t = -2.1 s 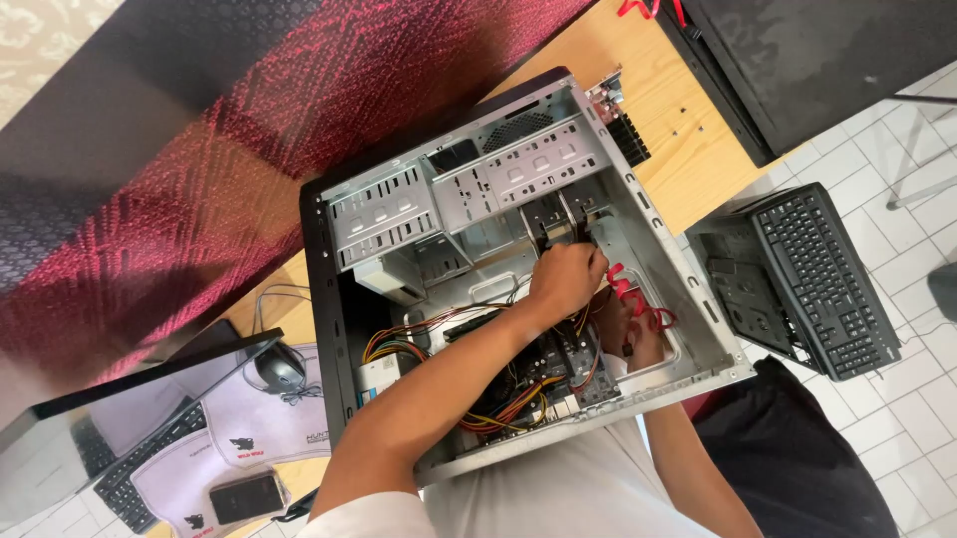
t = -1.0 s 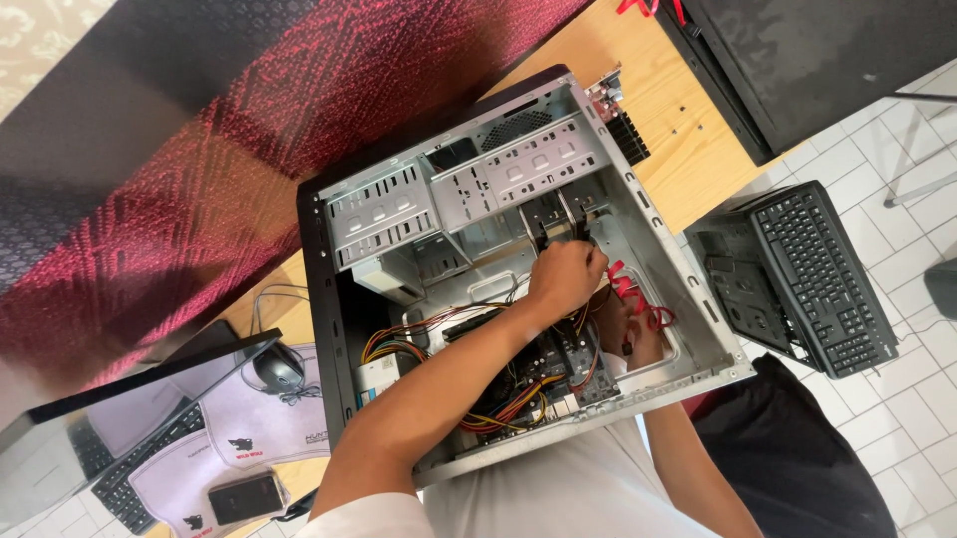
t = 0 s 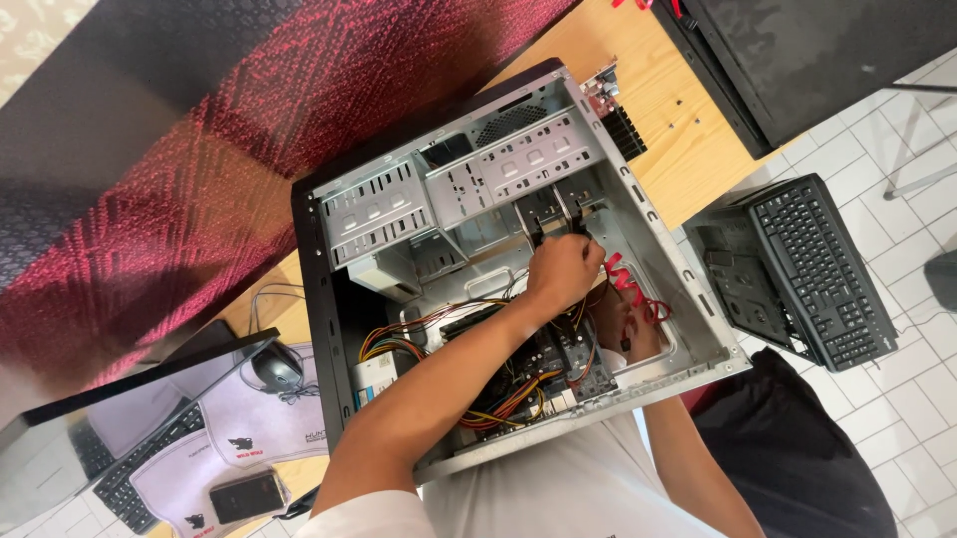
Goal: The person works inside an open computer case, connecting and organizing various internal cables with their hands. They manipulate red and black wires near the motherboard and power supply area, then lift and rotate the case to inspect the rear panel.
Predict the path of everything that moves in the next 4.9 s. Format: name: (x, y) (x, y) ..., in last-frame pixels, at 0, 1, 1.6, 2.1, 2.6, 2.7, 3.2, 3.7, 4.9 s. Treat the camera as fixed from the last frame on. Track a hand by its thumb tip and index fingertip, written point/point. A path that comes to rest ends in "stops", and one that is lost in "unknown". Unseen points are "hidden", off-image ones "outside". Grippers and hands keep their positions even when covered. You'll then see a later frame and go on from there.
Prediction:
open computer case: (502, 276) (496, 270) (497, 272) (502, 271) (500, 282) (499, 282) (509, 276) (477, 308) (473, 326)
coiled red SATA cable: (630, 290) (627, 290) (618, 292) (596, 294) (596, 294) (596, 294) (596, 294) (596, 294) (594, 276)
multicolored power wires with black connectors: (580, 311) (579, 305) (573, 305) (577, 304) (564, 292) stops
left hand: (590, 243)/(583, 274) (593, 239)/(587, 270) (589, 239)/(582, 271) (585, 295)/(568, 314) (580, 453)/(551, 430) (571, 443)/(547, 436) (574, 444)/(553, 434) (572, 443)/(551, 433) (573, 441)/(567, 417)
right hand: (616, 324)/(619, 303) (624, 302)/(618, 297) (639, 296)/(636, 305) (636, 306)/(628, 283) (638, 306)/(632, 300) (606, 324)/(613, 315) (616, 300)/(611, 299) (599, 325)/(603, 300) (573, 250)/(603, 247)

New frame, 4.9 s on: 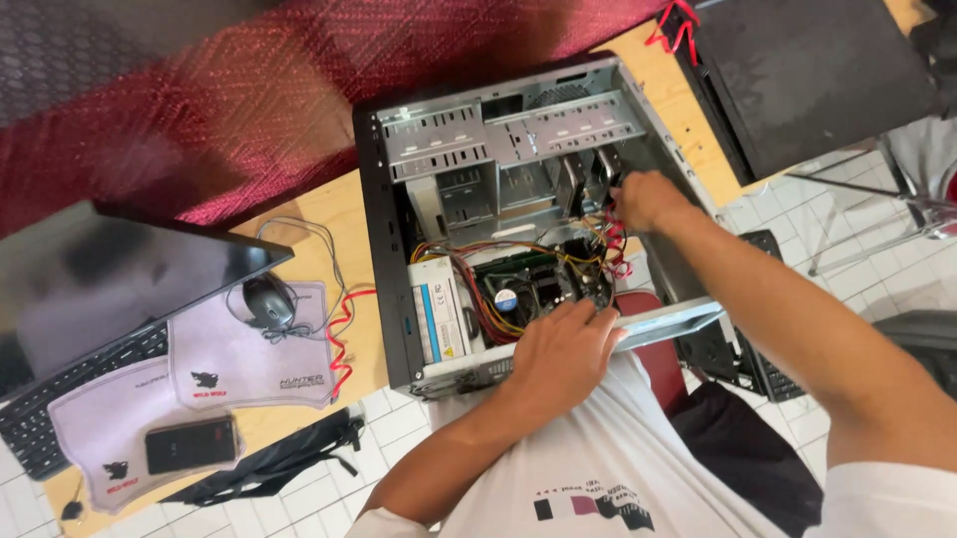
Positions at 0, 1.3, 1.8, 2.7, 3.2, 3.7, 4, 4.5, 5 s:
coiled red SATA cable: (616, 242) (648, 269) (650, 268) (646, 270) (646, 263) (649, 264) (647, 264) (636, 268) (622, 268)
left hand: (622, 335)/(610, 324) (607, 350)/(604, 339) (604, 350)/(604, 339) (606, 351)/(603, 342) (606, 349)/(605, 342) (607, 351)/(607, 343) (606, 353)/(605, 347) (599, 360)/(598, 353) (593, 357)/(582, 356)
right hand: (604, 213)/(627, 219) (621, 226)/(625, 237) (617, 223)/(625, 232) (622, 222)/(625, 234) (613, 226)/(618, 222) (624, 220)/(627, 217) (621, 221)/(627, 220) (616, 228)/(621, 223) (608, 224)/(612, 220)

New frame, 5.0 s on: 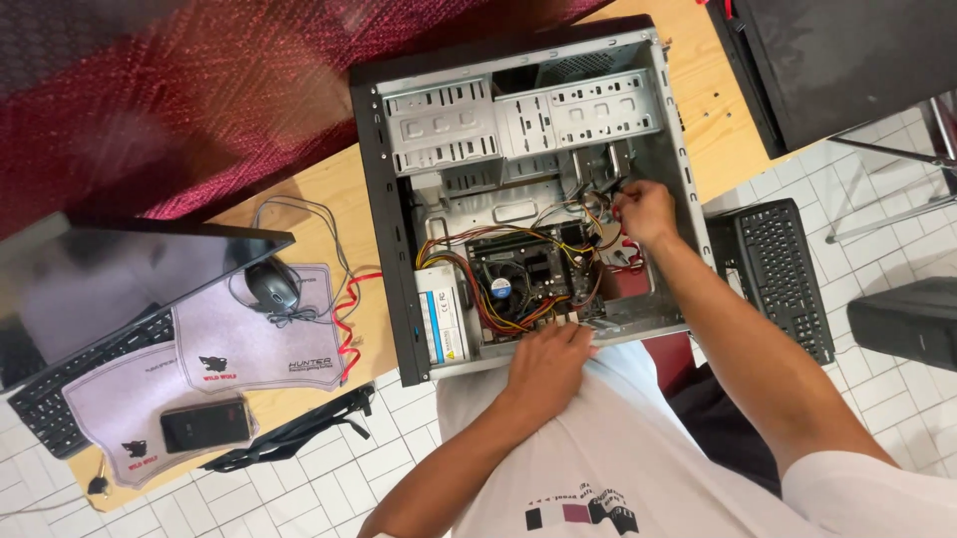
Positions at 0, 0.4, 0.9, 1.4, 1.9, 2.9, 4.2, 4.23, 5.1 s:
coiled red SATA cable: (630, 245) (620, 253) (624, 259) (626, 262) (622, 263) (626, 264) hidden hidden hidden
left hand: (596, 346)/(585, 344) (589, 344)/(577, 343) (601, 353)/(595, 331) (600, 349)/(597, 331) (593, 352)/(596, 332) (622, 330)/(603, 293) (630, 221)/(608, 201) (630, 221)/(608, 201) (623, 225)/(605, 204)

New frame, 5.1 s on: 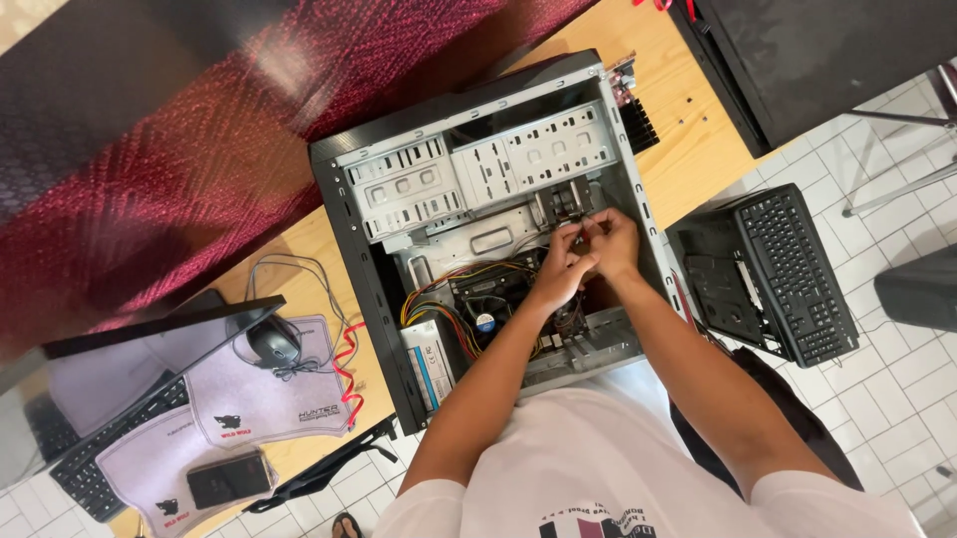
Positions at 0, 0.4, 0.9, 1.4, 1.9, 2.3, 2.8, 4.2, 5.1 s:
left hand: (596, 252)/(579, 228) (589, 256)/(578, 224) (587, 263)/(576, 223) (587, 260)/(578, 218) (587, 258)/(578, 216) (589, 258)/(580, 217) (591, 256)/(579, 216) (588, 256)/(577, 218) (572, 229)/(577, 244)
right hand: (588, 220)/(588, 219) (587, 225)/(591, 225) (589, 227)/(594, 227) (585, 228)/(588, 228) (586, 230)/(589, 230) (584, 228)/(588, 229) (580, 228)/(584, 227) (580, 229)/(583, 227) (582, 243)/(579, 238)

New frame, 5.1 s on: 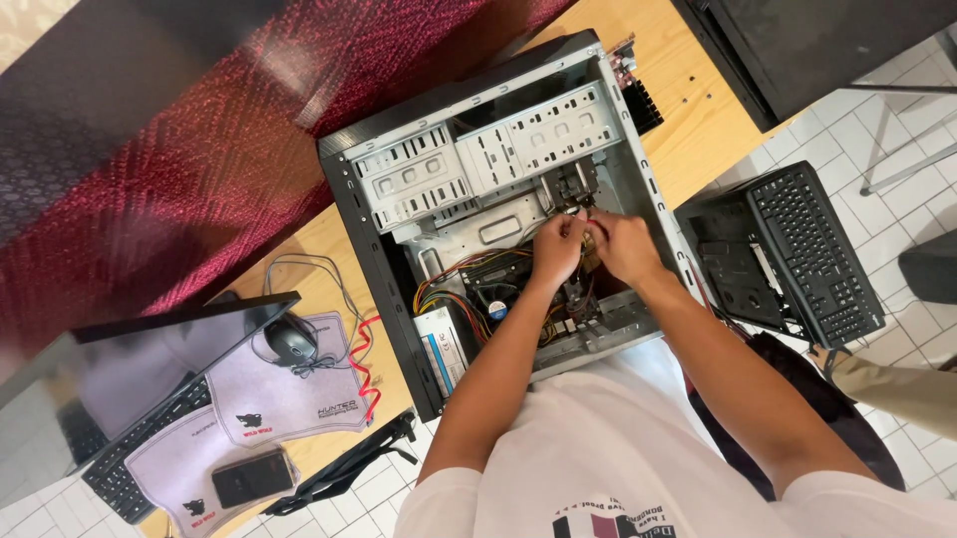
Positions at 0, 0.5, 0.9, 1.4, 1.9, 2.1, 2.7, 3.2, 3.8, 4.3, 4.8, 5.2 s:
open computer case: (507, 227) (507, 227) (507, 227) (507, 227) (501, 228) (507, 227) (531, 254) (520, 242) (526, 235) (523, 226) (530, 222) (529, 219)
coiled red SATA cable: (591, 232) hidden hidden hidden (609, 240) (609, 240) (609, 240) (609, 240) (612, 235) (612, 226) (616, 231) (618, 236)
left hand: (580, 214)/(586, 229) (595, 239)/(581, 203) (593, 244)/(582, 202) (583, 246)/(577, 208) (573, 385)/(554, 365) (541, 389)/(523, 378) (547, 396)/(528, 391) (553, 403)/(527, 396) (534, 403)/(502, 396) (544, 405)/(515, 387) (538, 390)/(518, 346) (546, 389)/(527, 345)
right hand: (590, 228)/(587, 223) (594, 215)/(595, 213) (596, 213)/(592, 211) (595, 211)/(596, 209) (715, 227)/(700, 229) (724, 263)/(690, 280) (637, 270)/(621, 271) (631, 287)/(624, 303) (628, 289)/(635, 304) (617, 274)/(610, 281) (616, 262)/(618, 251) (624, 265)/(615, 268)

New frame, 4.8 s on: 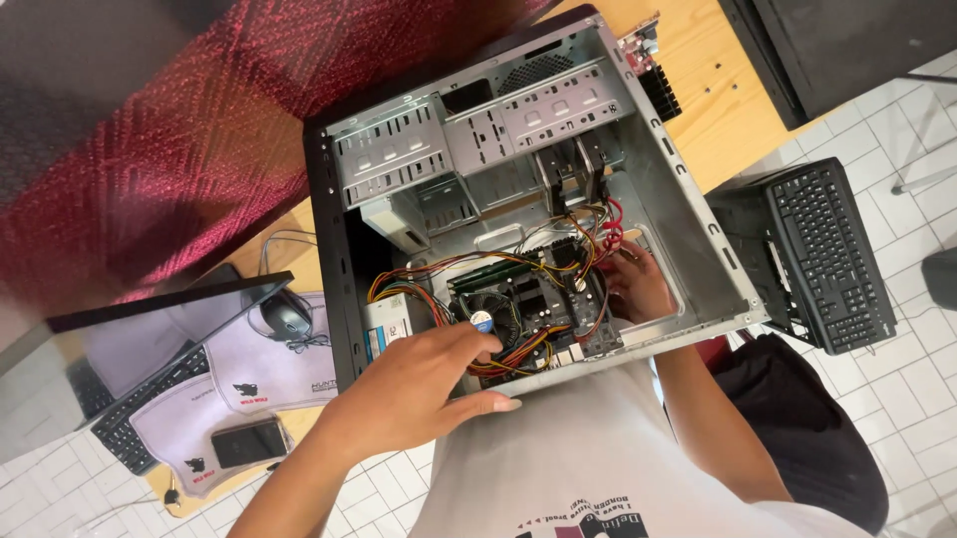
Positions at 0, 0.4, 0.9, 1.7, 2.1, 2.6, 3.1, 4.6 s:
multicolored power wires with black connectors: (583, 247) (583, 247) (587, 248) (595, 262) (589, 273) (593, 260) (591, 240) (588, 253)
left hand: (509, 405)/(496, 354) (518, 405)/(506, 353) (577, 270)/(571, 254) (628, 235)/(613, 232) (626, 253)/(609, 245) (608, 234)/(597, 235) (612, 249)/(606, 216) (617, 274)/(605, 212)
right hand: (616, 258)/(620, 245) (624, 261)/(616, 263) (628, 270)/(615, 259) (646, 250)/(636, 247) (635, 246)/(628, 254) (629, 238)/(617, 250) (622, 241)/(612, 243) (611, 236)/(609, 243)

